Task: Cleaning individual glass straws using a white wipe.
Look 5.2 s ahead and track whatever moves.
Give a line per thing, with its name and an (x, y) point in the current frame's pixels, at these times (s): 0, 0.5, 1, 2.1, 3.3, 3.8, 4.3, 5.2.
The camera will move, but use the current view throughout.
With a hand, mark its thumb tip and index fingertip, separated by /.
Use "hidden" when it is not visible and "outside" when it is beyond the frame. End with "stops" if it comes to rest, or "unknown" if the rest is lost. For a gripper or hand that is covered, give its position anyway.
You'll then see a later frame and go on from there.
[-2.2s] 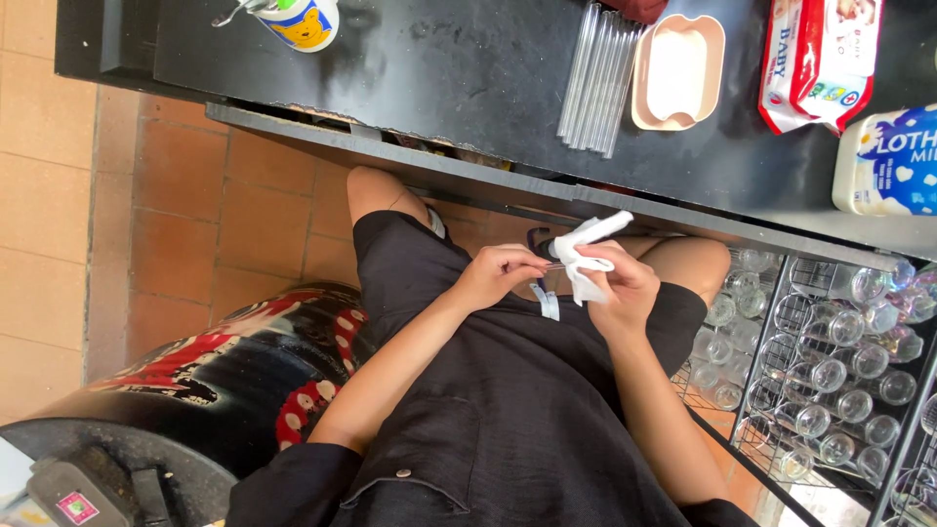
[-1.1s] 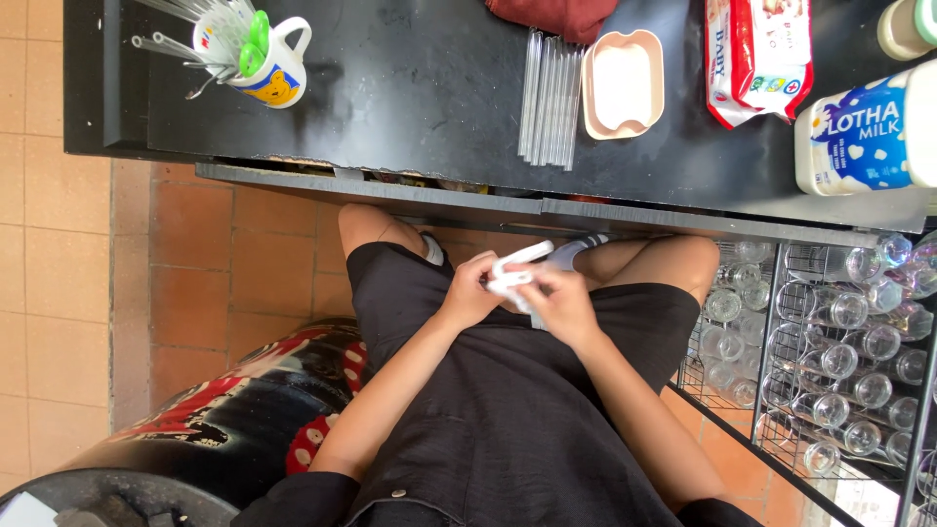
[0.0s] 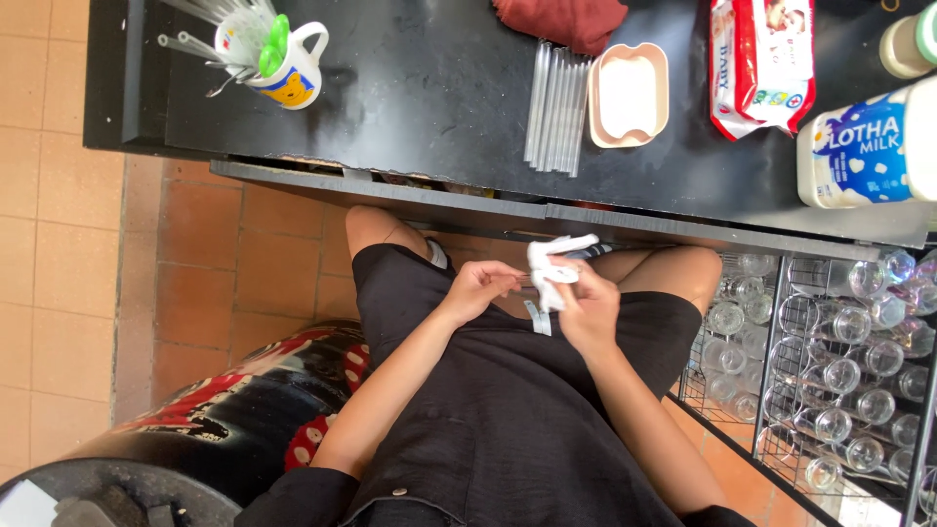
white wipe: (552, 268) (516, 277) (552, 270) (518, 279) (554, 275) (532, 273) (523, 277) (515, 274)
right hand: (550, 276)/(547, 261) (522, 289)/(515, 273) (551, 277)/(552, 265) (522, 292)/(518, 285) (545, 281)/(548, 269) (534, 286)/(530, 269) (530, 291)/(524, 278) (522, 291)/(517, 277)

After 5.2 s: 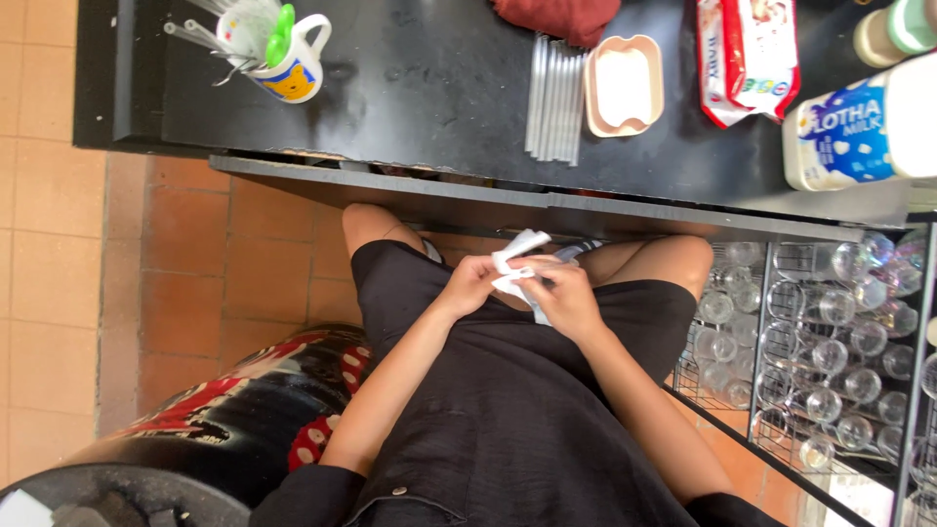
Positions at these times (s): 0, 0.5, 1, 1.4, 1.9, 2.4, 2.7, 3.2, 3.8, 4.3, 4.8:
white wipe: (514, 265) (547, 255) (565, 247) (518, 264) (551, 251) (542, 259) (558, 245) (544, 256) (515, 267) (556, 249) (558, 247)
right hand: (521, 281)/(516, 267) (540, 269)/(539, 255) (557, 263)/(557, 246) (525, 278)/(519, 271) (550, 264)/(549, 248) (543, 271)/(542, 253) (546, 268)/(548, 250) (539, 267)/(537, 248) (516, 277)/(513, 264) (551, 261)/(549, 250) (550, 259)/(550, 247)

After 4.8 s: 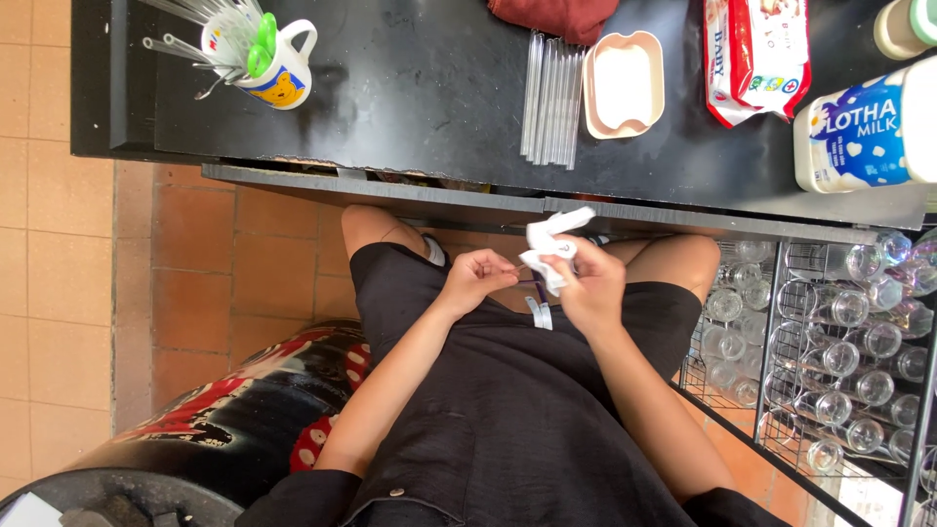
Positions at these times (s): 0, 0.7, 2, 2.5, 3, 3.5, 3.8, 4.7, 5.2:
white wipe: (552, 246) (523, 257) (609, 242) (586, 258) (513, 265) (512, 281) (535, 271) (553, 243) (530, 250)
clear glass straw: (527, 265) hidden (518, 150) (528, 76) (524, 101) stops
clear glass straw: hidden hidden hidden hidden hidden hidden (30, 37) (551, 263) (543, 259)
left hand: (511, 277)/(512, 272) (510, 276)/(515, 271) (466, 195)/(459, 195) (517, 141)/(511, 137) (313, 86)/(298, 59) (165, 38)/(147, 13) outside (534, 286)/(541, 280) (525, 281)/(532, 274)
right hand: (544, 259)/(544, 246) (525, 269)/(523, 254) (617, 247)/(619, 233) (590, 262)/(585, 254) (531, 269)/(514, 258) (527, 278)/(504, 276) (549, 270)/(531, 257) (562, 266)/(553, 252) (535, 272)/(529, 240)

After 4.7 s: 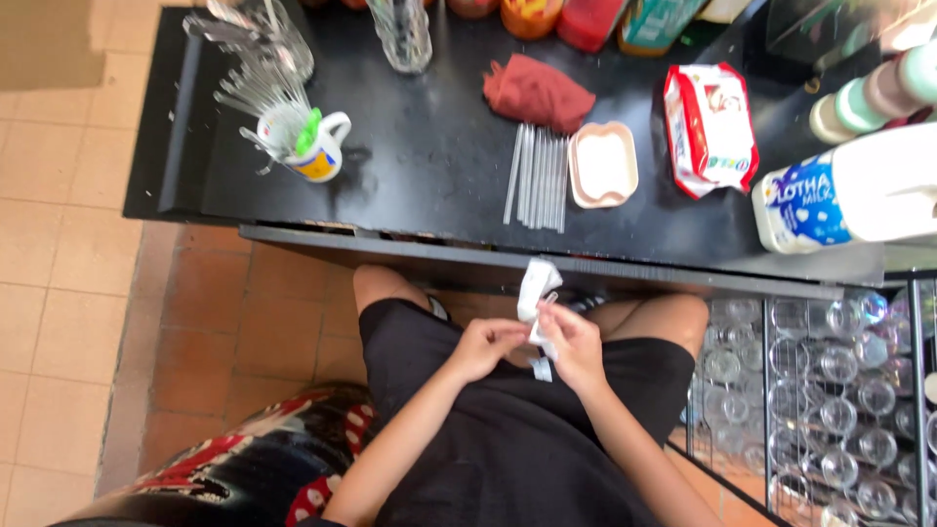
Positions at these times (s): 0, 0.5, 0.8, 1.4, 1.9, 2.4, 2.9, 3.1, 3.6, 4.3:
white wipe: (537, 297) (516, 301) (539, 306) (519, 317) (525, 314) (542, 304) (519, 319) (540, 306) (522, 321) (515, 326)
clear glass straw: (536, 316) (528, 312) (528, 325) (517, 330) (519, 334) (527, 330) (517, 333) (523, 331) (516, 331) (514, 334)
left hand: (521, 338)/(527, 333) (513, 333)/(519, 327) (517, 335)/(524, 327) (511, 336)/(511, 331) (513, 343)/(515, 334) (515, 341)/(520, 333) (510, 338)/(507, 331) (515, 340)/(513, 332) (511, 339)/(516, 333) (511, 341)/(503, 337)
right hand: (545, 318)/(538, 306) (520, 321)/(515, 293) (543, 310)/(542, 291) (513, 334)/(511, 322) (523, 331)/(523, 316) (535, 319)/(539, 301) (513, 338)/(514, 327) (530, 327)/(537, 313) (518, 334)/(514, 325) (512, 337)/(509, 323)

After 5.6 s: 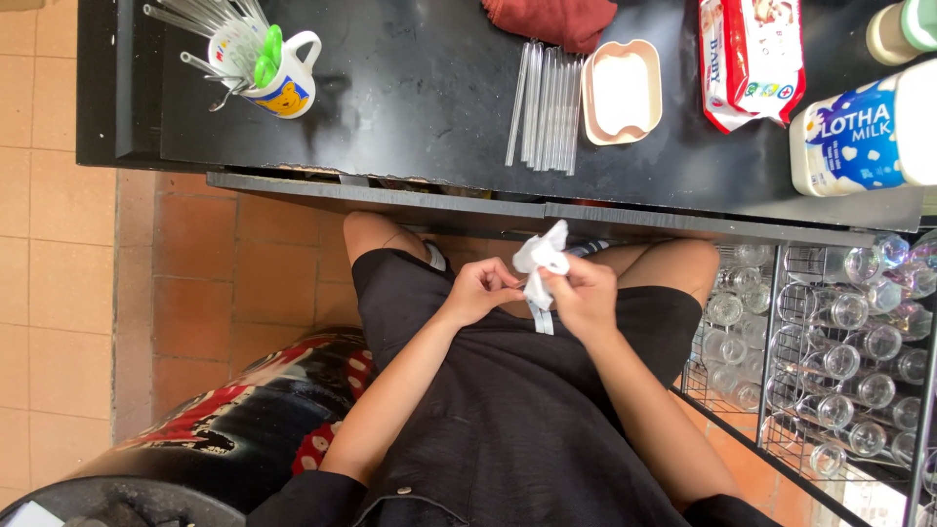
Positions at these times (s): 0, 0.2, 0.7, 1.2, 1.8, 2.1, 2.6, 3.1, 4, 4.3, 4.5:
white wipe: (543, 261) (512, 273) (547, 255) (548, 255) (515, 269) (554, 253) (539, 254) (555, 252) (624, 283) stops
clear glass straw: (529, 283) (511, 282) (536, 276) (536, 283) (513, 277) (540, 275) (530, 271) (538, 273) (595, 302) (586, 302) (580, 306)
left hand: (521, 294)/(514, 287) (516, 288)/(511, 281) (523, 291)/(530, 280) (524, 287)/(529, 280) (517, 288)/(516, 271) (526, 283)/(534, 272) (521, 279)/(522, 278) (512, 276)/(517, 273) (591, 317)/(586, 306) (551, 313)/(545, 305) (541, 311)/(542, 302)
right hand: (542, 269)/(538, 258) (510, 289)/(510, 282) (549, 263)/(546, 253) (547, 260)/(543, 250) (516, 281)/(517, 275) (552, 260)/(554, 251) (535, 272)/(534, 258) (554, 276)/(554, 264) (621, 311)/(625, 305) (620, 307)/(623, 292) (624, 305)/(625, 296)

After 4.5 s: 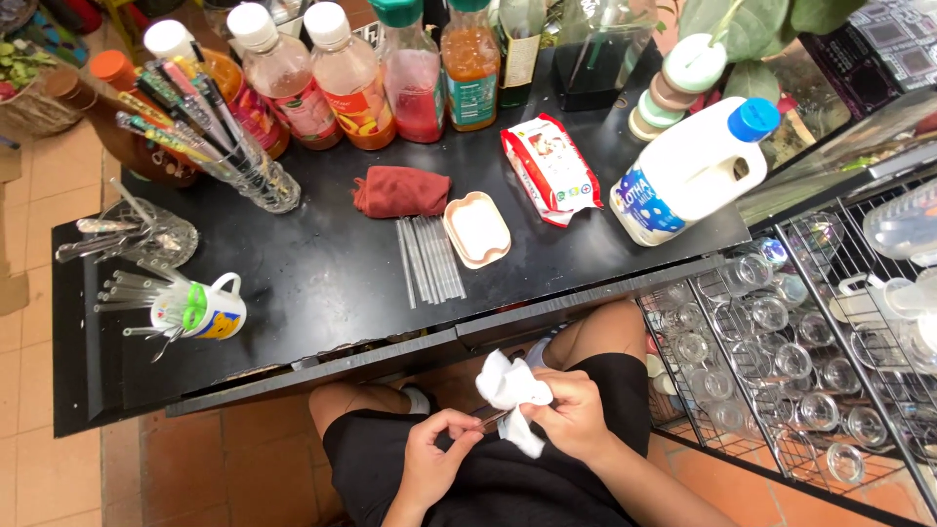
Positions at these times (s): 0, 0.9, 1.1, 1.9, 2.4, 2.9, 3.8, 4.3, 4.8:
white wipe: (512, 391) (477, 381) (475, 407) (468, 402) (489, 380) (473, 379) (485, 362) (478, 387) (500, 362)
clear glass straw: (498, 417) (478, 413) (474, 419) (470, 416) (479, 407) stops
left hand: (478, 433)/(476, 425) (483, 424)/(477, 414) (481, 420)/(472, 418) (477, 416)/(479, 409) (478, 416)/(481, 411) (480, 413)/(471, 418) (479, 413)/(480, 402) (476, 413)/(471, 415) (479, 416)/(463, 415)
right hand: (518, 405)/(517, 397) (477, 408)/(475, 399) (473, 421)/(472, 411) (467, 417)/(467, 414) (482, 401)/(481, 400) (471, 402)/(473, 407) (480, 383)/(474, 381) (471, 406)/(472, 406) (486, 383)/(486, 379)

